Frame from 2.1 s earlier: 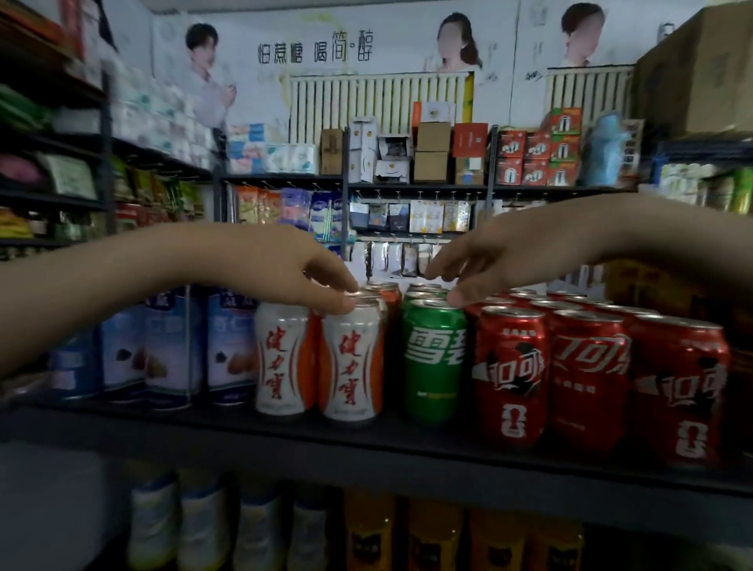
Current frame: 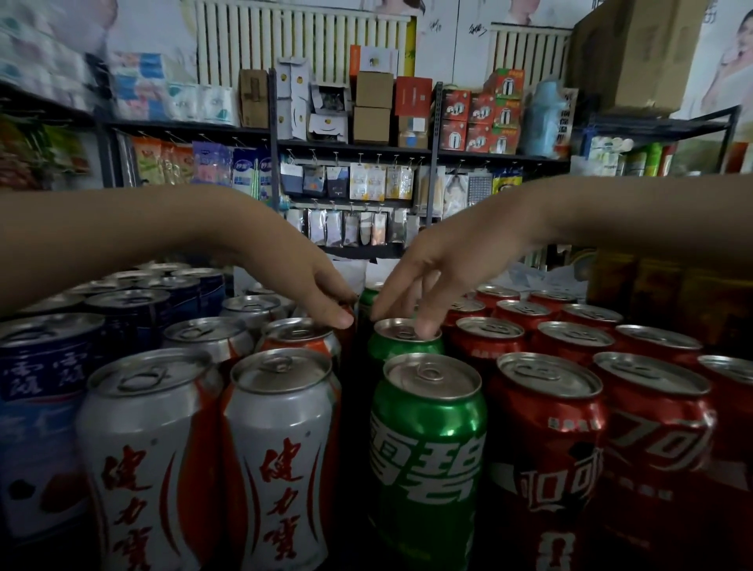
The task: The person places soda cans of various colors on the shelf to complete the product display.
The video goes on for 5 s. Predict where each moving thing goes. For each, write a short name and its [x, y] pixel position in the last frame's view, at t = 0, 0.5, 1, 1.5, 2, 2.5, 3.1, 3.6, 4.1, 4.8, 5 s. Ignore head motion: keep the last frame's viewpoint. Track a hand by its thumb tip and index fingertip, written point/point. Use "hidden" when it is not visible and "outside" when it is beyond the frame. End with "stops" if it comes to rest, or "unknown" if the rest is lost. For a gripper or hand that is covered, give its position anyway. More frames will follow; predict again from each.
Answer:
white and orange Jianlibao can: [153, 471] [153, 471] [153, 471] [153, 471] [153, 471] [165, 470] [175, 473] stops
white and orange Jianlibao can: [282, 465] [282, 465] [282, 465] [282, 465] [282, 465] [296, 462] [309, 470] stops
right hand: [416, 328]/[372, 319] [402, 310]/[366, 292] [374, 277]/[357, 266] [383, 299]/[375, 301] [303, 292]/[265, 284] [271, 415]/[257, 389] [277, 328]/[253, 319] [321, 357]/[274, 349] [312, 292]/[285, 289] [316, 292]/[297, 285] [324, 288]/[311, 273]

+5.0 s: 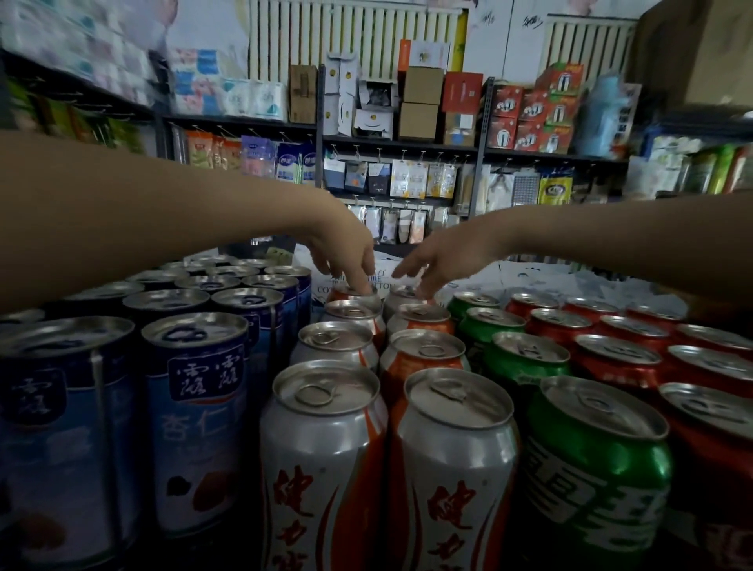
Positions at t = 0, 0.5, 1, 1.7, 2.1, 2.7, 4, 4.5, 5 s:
blue Lulu almond milk can: [68, 453] [68, 453] [68, 453] [68, 453] [68, 453] [68, 453] [81, 445] [83, 456] [83, 456]
left hand: [377, 288]/[372, 269] [382, 295]/[369, 293] [344, 261]/[339, 247] outside/[1, 383] outside outside outside outside outside
right hand: [412, 292]/[393, 275] [405, 297]/[395, 290] [384, 250]/[361, 227] unknown

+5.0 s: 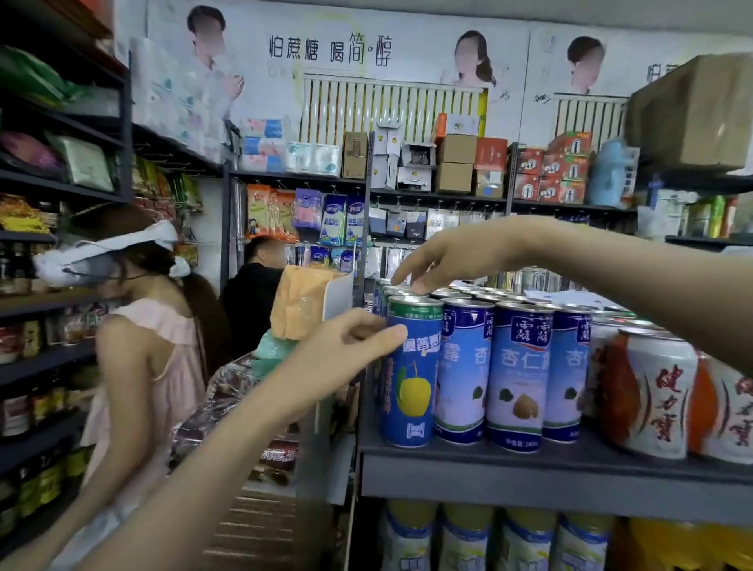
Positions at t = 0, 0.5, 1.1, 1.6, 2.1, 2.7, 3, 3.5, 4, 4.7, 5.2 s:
left hand: [420, 333]/[401, 327] [428, 350]/[418, 321] [456, 291]/[419, 247] [492, 301]/[466, 294] [546, 318]/[513, 300] [550, 335]/[526, 302] [531, 250]/[478, 274] [482, 293]/[482, 288] [485, 296]/[483, 301] [483, 288]/[474, 287] [477, 291]/[469, 294]
right hand: [412, 287]/[390, 283] [411, 298]/[390, 297] [511, 313]/[494, 299] [522, 320]/[508, 305] [558, 303]/[547, 306] [572, 321]/[562, 317] [591, 280]/[562, 279] [532, 304]/[505, 294] [545, 307]/[515, 301] [511, 298]/[486, 291] [513, 294]/[496, 294]

